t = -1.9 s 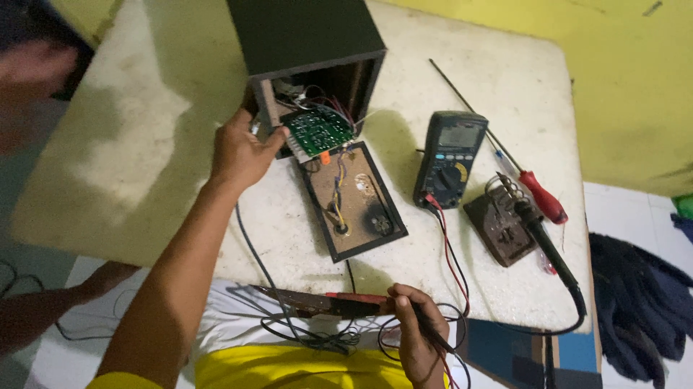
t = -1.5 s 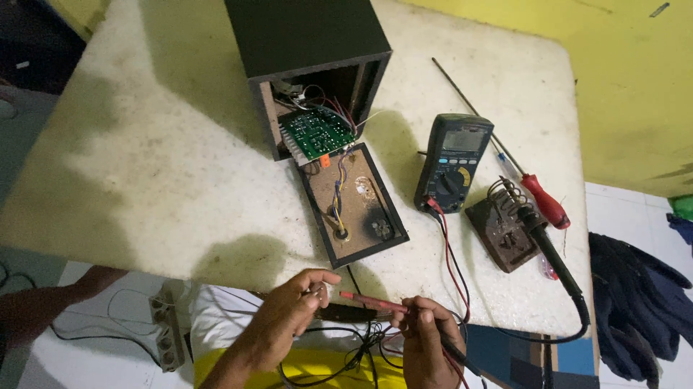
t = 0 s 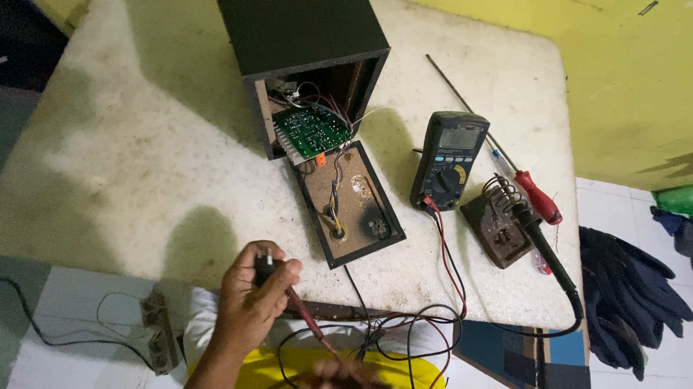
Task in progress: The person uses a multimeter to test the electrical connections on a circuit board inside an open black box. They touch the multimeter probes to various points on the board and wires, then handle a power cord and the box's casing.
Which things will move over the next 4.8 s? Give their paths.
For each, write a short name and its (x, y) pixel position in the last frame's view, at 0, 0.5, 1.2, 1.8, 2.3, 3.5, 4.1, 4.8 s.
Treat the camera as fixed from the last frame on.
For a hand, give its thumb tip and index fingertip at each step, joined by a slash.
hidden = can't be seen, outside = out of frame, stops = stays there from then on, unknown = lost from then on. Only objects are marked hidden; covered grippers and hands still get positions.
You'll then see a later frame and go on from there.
red multimeter probe: (306, 317) (293, 361) (369, 346) (380, 289) (353, 269) (362, 263) stops
black multimeter probe: hidden (448, 345) (417, 373) (414, 314) (372, 303) (374, 287) stops
black power cord plug: (266, 269) (263, 318) (307, 340) (293, 258) (298, 250) (304, 275) (302, 279) (303, 283)
left hand: (295, 266)/(282, 262) (296, 333)/(277, 316) (341, 342)/(324, 342) (297, 242)/(305, 245) (308, 252)/(313, 244) (326, 273)/(327, 273) (328, 277)/(327, 275) (331, 283)/(334, 278)

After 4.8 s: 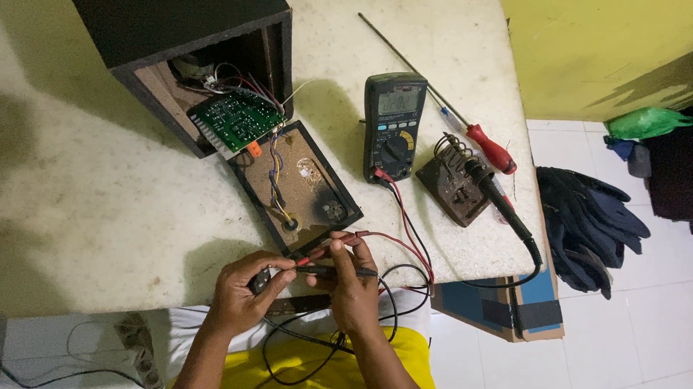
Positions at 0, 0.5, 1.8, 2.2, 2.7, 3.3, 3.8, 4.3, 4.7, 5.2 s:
black power cord plug: (260, 280) (260, 280) (260, 279) (260, 279) (262, 264) (257, 255) (255, 257) (260, 269) (258, 273) (257, 274)
left hand: (290, 274)/(293, 269) (289, 274)/(290, 271) (289, 275)/(289, 275) (289, 275)/(289, 276) (271, 275)/(287, 261) (274, 258)/(277, 245) (275, 259)/(274, 249) (282, 273)/(279, 256) (280, 275)/(277, 271) (280, 275)/(276, 273)
right hand: (336, 243)/(331, 237) (335, 244)/(330, 238) (333, 244)/(327, 240) (332, 245)/(328, 241) (345, 244)/(342, 243) (320, 259)/(334, 257) (332, 252)/(338, 251) (322, 244)/(319, 244) (316, 248)/(314, 240) (310, 253)/(307, 248)

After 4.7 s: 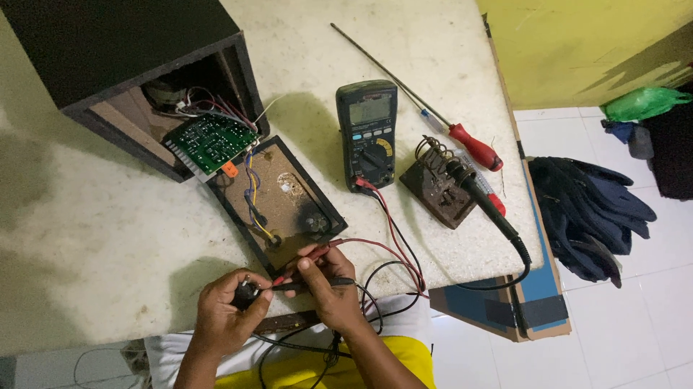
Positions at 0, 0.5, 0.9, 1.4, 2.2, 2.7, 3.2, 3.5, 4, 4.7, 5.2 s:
red multimeter probe: (304, 263) (303, 262) (302, 264) (302, 265) (302, 263) (303, 263) (311, 223) (309, 229) (309, 228) (310, 225) (325, 218)
black multimeter probe: (315, 283) (316, 285) (316, 284) (315, 285) (315, 285) (317, 283) (329, 244) (327, 253) (327, 250) (325, 249) (332, 240)
black power cord plug: (246, 293) (245, 294) (244, 295) (244, 296) (244, 295) (243, 294) (247, 244) (248, 250) (249, 249) (236, 233) (242, 238)
left hand: (268, 292)/(265, 289) (268, 293)/(264, 291) (267, 294)/(264, 293) (268, 294)/(266, 295) (267, 293)/(264, 293) (266, 291)/(263, 292) (273, 244)/(266, 242) (273, 247)/(267, 243) (272, 246)/(269, 243) (255, 230)/(250, 212) (261, 238)/(259, 220)
right hand: (301, 263)/(299, 255) (295, 269)/(293, 264) (294, 271)/(292, 264) (294, 271)/(292, 266) (293, 271)/(295, 266) (294, 269)/(294, 265) (295, 233)/(297, 224) (298, 233)/(300, 224) (300, 231)/(301, 224) (303, 234)/(303, 224) (323, 219)/(320, 210)

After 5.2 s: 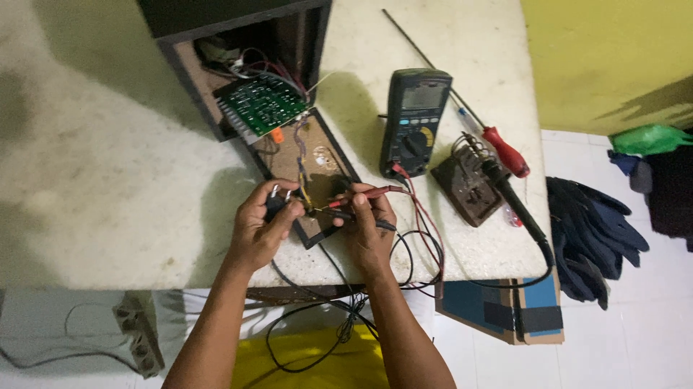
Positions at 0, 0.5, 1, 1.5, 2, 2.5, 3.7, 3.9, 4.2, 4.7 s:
red multimeter probe: (360, 197) (356, 200) (355, 199) (354, 198) (350, 204) (343, 205) (330, 207) (320, 204) stops
black multimeter probe: (364, 219) (364, 223) (365, 221) (363, 222) (357, 225) (355, 225) (369, 137) (358, 130) (352, 130) (353, 127)
left hand: (296, 207)/(294, 190) (312, 217)/(304, 201) (313, 217)/(306, 204) (312, 217)/(305, 203) (305, 215)/(307, 205) (303, 212)/(307, 203) (297, 205)/(302, 206) stops
right hand: (358, 197)/(354, 188) (348, 202)/(346, 189) (349, 199)/(346, 188) (349, 200)/(347, 188) (344, 204)/(348, 197) (338, 208)/(343, 201) (346, 135)/(354, 128) (338, 121)/(345, 119) (337, 120)/(346, 121) (336, 116)/(343, 118)

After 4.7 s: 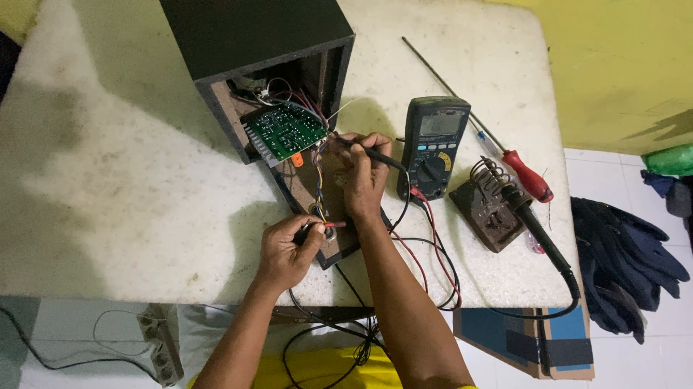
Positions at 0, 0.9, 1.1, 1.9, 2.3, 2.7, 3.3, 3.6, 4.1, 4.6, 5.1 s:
black multimeter probe: (371, 152) (370, 154) (371, 154) (370, 155) (371, 155) (371, 154) (371, 155) (371, 155) (371, 187) (368, 251) (357, 265)
right hand: (356, 141)/(363, 143) (350, 145)/(357, 144) (350, 144)/(357, 144) (352, 144)/(357, 143) (351, 144)/(357, 144) (353, 144)/(358, 144) (351, 144)/(357, 144) (351, 144)/(356, 143) (355, 178)/(351, 168) (344, 235)/(340, 225) (335, 243)/(330, 232)

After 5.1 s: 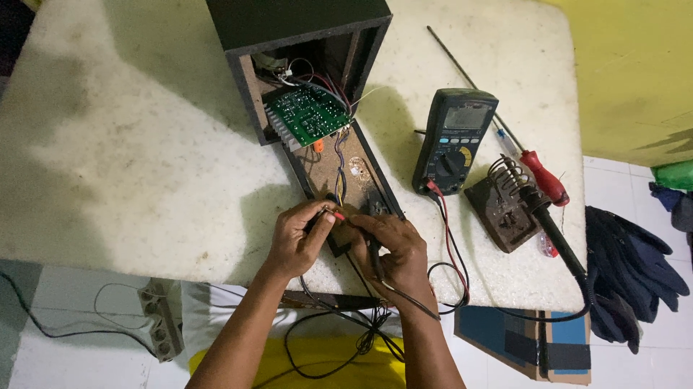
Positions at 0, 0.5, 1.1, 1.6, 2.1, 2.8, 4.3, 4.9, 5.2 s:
red multimeter probe: (341, 217) (338, 215) (359, 216) stops
black multimeter probe: (374, 255) (368, 253) (411, 145) (390, 130) (384, 131) stops
black power cord plug: (314, 220) (314, 216) (317, 219) (327, 224) stops
right hand: (352, 232)/(348, 220) (349, 233)/(343, 219) (394, 137)/(386, 124) (379, 126)/(382, 123) (371, 129)/(374, 126) stops

